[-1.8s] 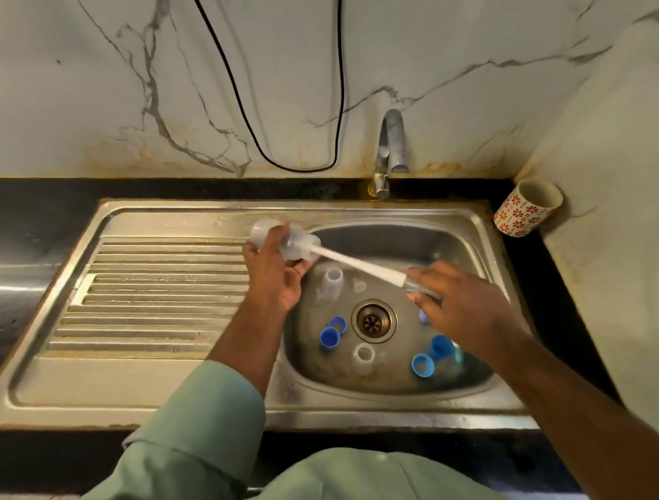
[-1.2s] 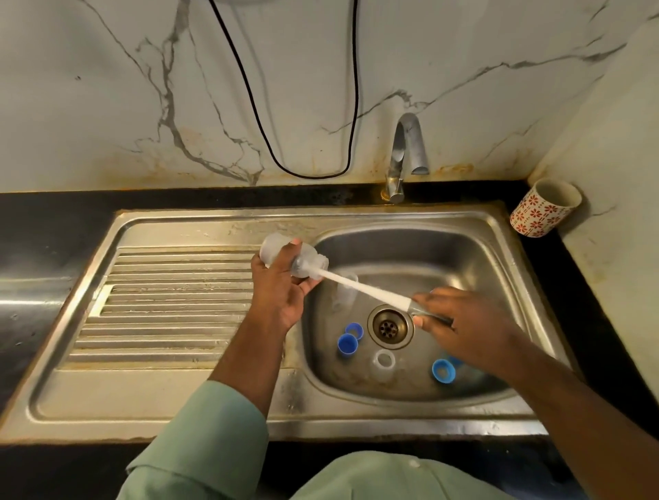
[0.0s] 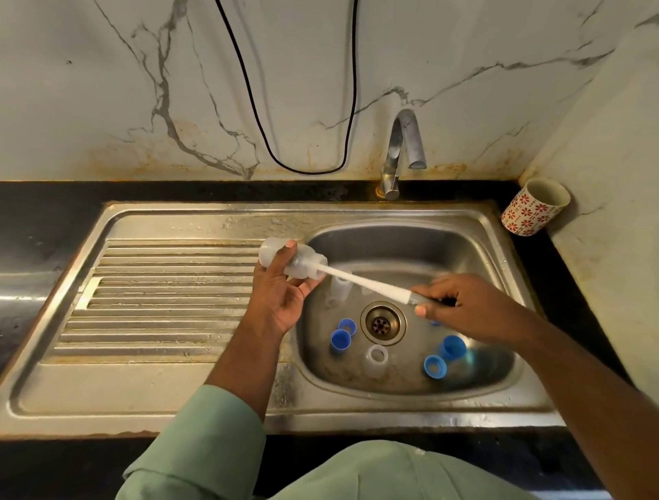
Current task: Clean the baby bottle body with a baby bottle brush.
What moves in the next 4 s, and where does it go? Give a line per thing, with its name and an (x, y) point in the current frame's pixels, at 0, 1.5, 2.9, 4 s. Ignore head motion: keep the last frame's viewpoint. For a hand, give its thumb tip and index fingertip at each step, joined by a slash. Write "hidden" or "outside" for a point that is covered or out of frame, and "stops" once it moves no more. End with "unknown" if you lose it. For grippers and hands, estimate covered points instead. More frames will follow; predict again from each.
clear plastic baby bottle: (292, 259) (287, 254) (286, 259) (278, 231)
white and grey bottle brush: (389, 291) (381, 295) (375, 306) (377, 284)
left hand: (299, 246)/(293, 246) (297, 240)/(277, 241) (296, 242)/(274, 244) (281, 221)/(274, 220)
right hand: (418, 307)/(409, 295) (404, 303)/(396, 287) (397, 317)/(385, 303) (396, 298)/(384, 302)

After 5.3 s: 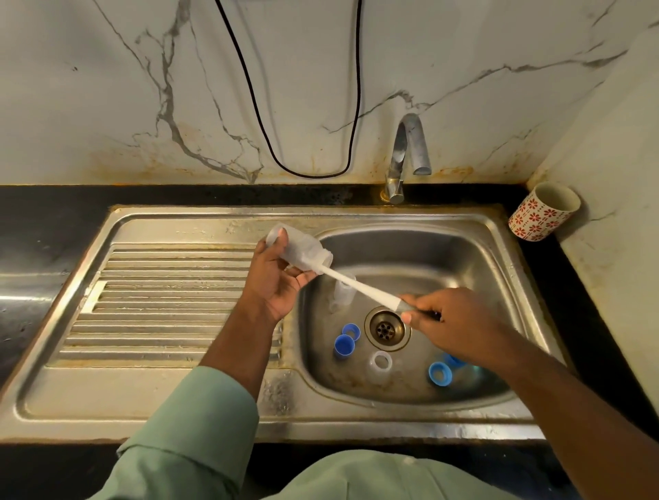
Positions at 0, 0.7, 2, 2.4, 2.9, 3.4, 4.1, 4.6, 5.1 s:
clear plastic baby bottle: (300, 248) (284, 267) (286, 266) (299, 273) (285, 258) (283, 260) (287, 254) (289, 273) (293, 272)
white and grey bottle brush: (383, 298) (380, 306) (374, 321) (393, 310) (384, 315) (381, 313) (366, 320) (375, 300) (376, 312)
left hand: (289, 230)/(289, 232) (265, 233)/(279, 226) (271, 230)/(273, 243) (283, 236)/(276, 239) (266, 226)/(268, 226) (266, 225)/(267, 224) (271, 221)/(268, 224) (282, 238)/(268, 238) (280, 242)/(267, 239)
right hand: (402, 310)/(393, 310) (402, 318)/(389, 311) (396, 330)/(386, 346) (415, 317)/(405, 319) (408, 322)/(398, 333) (401, 317)/(395, 331) (382, 328)/(373, 342) (392, 330)/(398, 320) (388, 321)/(398, 340)

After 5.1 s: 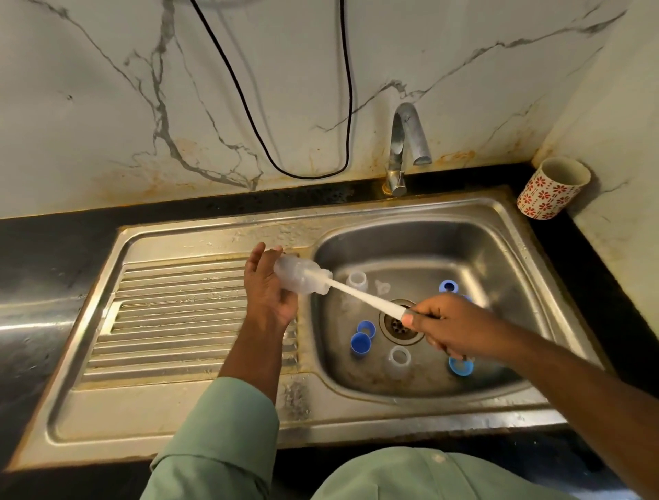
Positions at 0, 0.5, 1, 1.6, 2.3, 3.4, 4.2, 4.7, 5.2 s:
clear plastic baby bottle: (302, 275) (291, 282) (272, 262) (270, 276) (271, 254) (268, 267) (264, 270) (269, 273) (270, 269)
white and grey bottle brush: (389, 308) (370, 315) (377, 296) (379, 306) (363, 315) (390, 288) (406, 303) (403, 306) (410, 300)
left hand: (286, 247)/(273, 245) (277, 252)/(260, 245) (260, 227)/(246, 232) (261, 245)/(247, 237) (247, 226)/(243, 227) (252, 240)/(243, 242) (244, 245)/(225, 242) (253, 251)/(238, 247) (254, 247)/(244, 248)
right hand: (403, 316)/(414, 335) (381, 325)/(405, 342) (393, 306)/(392, 315) (406, 314)/(411, 326) (379, 324)/(376, 347) (407, 298)/(396, 267) (426, 313)/(428, 320) (424, 317)/(424, 326) (428, 312)/(418, 287)

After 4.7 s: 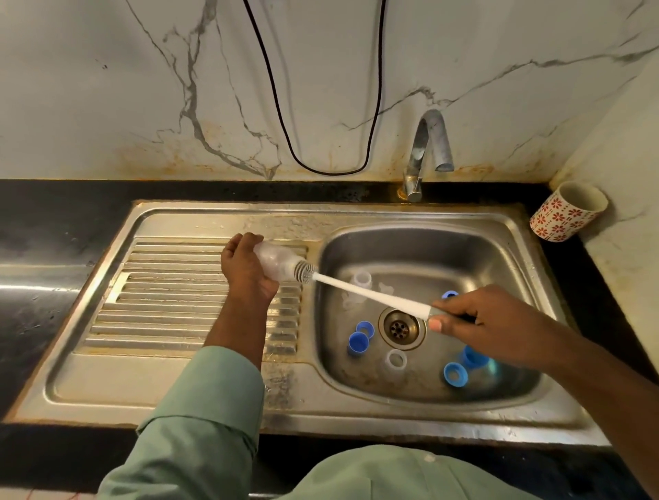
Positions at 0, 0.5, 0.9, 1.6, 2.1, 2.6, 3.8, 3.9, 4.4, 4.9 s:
clear plastic baby bottle: (278, 262) (280, 258) (282, 256) (285, 248) (297, 251) (292, 254) (295, 257) (294, 258) (296, 259) (293, 254)
white and grey bottle brush: (410, 307) (417, 303) (417, 296) (414, 297) (405, 291) (404, 301) (406, 296) (410, 294) (418, 298) (410, 300)
left hand: (266, 238)/(251, 233) (268, 234)/(256, 235) (274, 238)/(274, 242) (272, 225)/(257, 227) (286, 225)/(276, 227) (279, 230)/(266, 229) (287, 226)/(267, 209) (286, 226)/(263, 212) (282, 227)/(257, 217) (282, 222)/(254, 214)
right hand: (429, 321)/(428, 330) (434, 316)/(425, 291) (438, 303)/(440, 299) (433, 292)/(433, 304) (422, 290)/(418, 301) (417, 309)/(423, 314) (418, 306)/(413, 286) (425, 320)/(423, 291) (424, 322)/(417, 289) (405, 311)/(404, 280)

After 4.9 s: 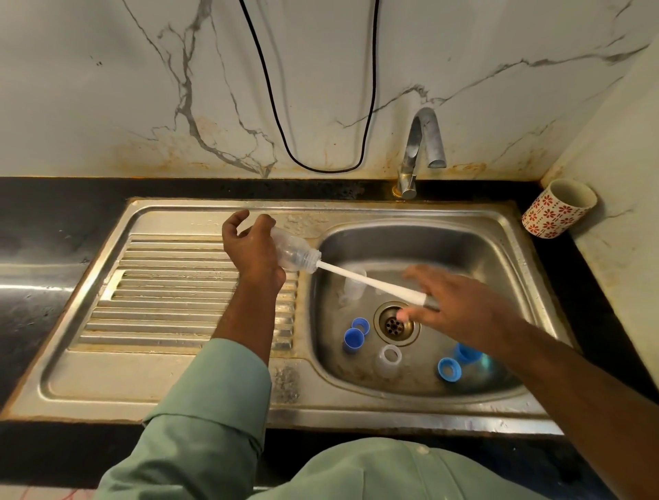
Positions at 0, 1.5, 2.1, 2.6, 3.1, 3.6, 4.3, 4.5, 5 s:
clear plastic baby bottle: (288, 249) (289, 249) (284, 246) (284, 241) (285, 254) (261, 243) (267, 236) (272, 233) (276, 226)
white and grey bottle brush: (404, 294) (399, 286) (389, 297) (390, 292) (389, 288) (427, 287) (411, 300) (396, 297) (381, 302)
left hand: (277, 218)/(250, 211) (274, 221)/(251, 214) (270, 215)/(244, 207) (270, 213)/(251, 210) (272, 216)/(266, 245) (234, 211)/(237, 232) (266, 208)/(219, 220) (282, 207)/(231, 209) (306, 216)/(250, 196)
right hand: (399, 305)/(398, 275) (409, 288)/(421, 302) (401, 299)/(424, 323) (402, 290)/(416, 317) (403, 306)/(401, 287) (445, 293)/(434, 289) (422, 306)/(407, 288) (409, 306)/(400, 304) (385, 307)/(381, 320)

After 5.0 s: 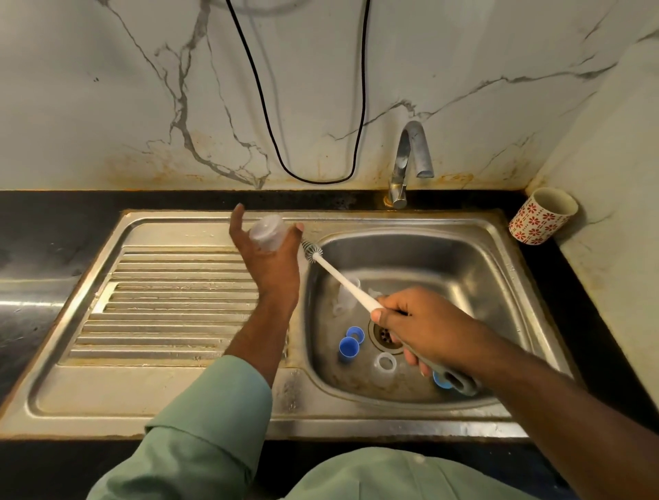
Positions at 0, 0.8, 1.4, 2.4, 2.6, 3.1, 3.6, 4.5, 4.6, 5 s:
clear plastic baby bottle: (271, 235) (273, 250) (281, 255) (266, 233) (269, 227) (268, 230) (281, 230) (280, 231) (285, 231) (275, 236)
white and grey bottle brush: (375, 307) (391, 313) (408, 319) (393, 298) (382, 302) (359, 292) (374, 289) (388, 310) (383, 307) (403, 321)
left hand: (300, 225)/(245, 206) (279, 226)/(244, 229) (273, 223)/(282, 236) (258, 209)/(204, 234) (285, 209)/(216, 214) (282, 214)/(242, 220) (297, 217)/(253, 217) (277, 210)/(291, 216) (278, 211)/(290, 217) (271, 214)/(279, 222)
right hand: (379, 312)/(375, 325) (393, 315)/(393, 333) (415, 322)/(403, 327) (404, 308)/(405, 325) (387, 307)/(382, 319) (360, 293)/(360, 309) (378, 294)/(376, 309) (387, 312)/(384, 331) (386, 310)/(381, 325) (400, 319)/(391, 335)

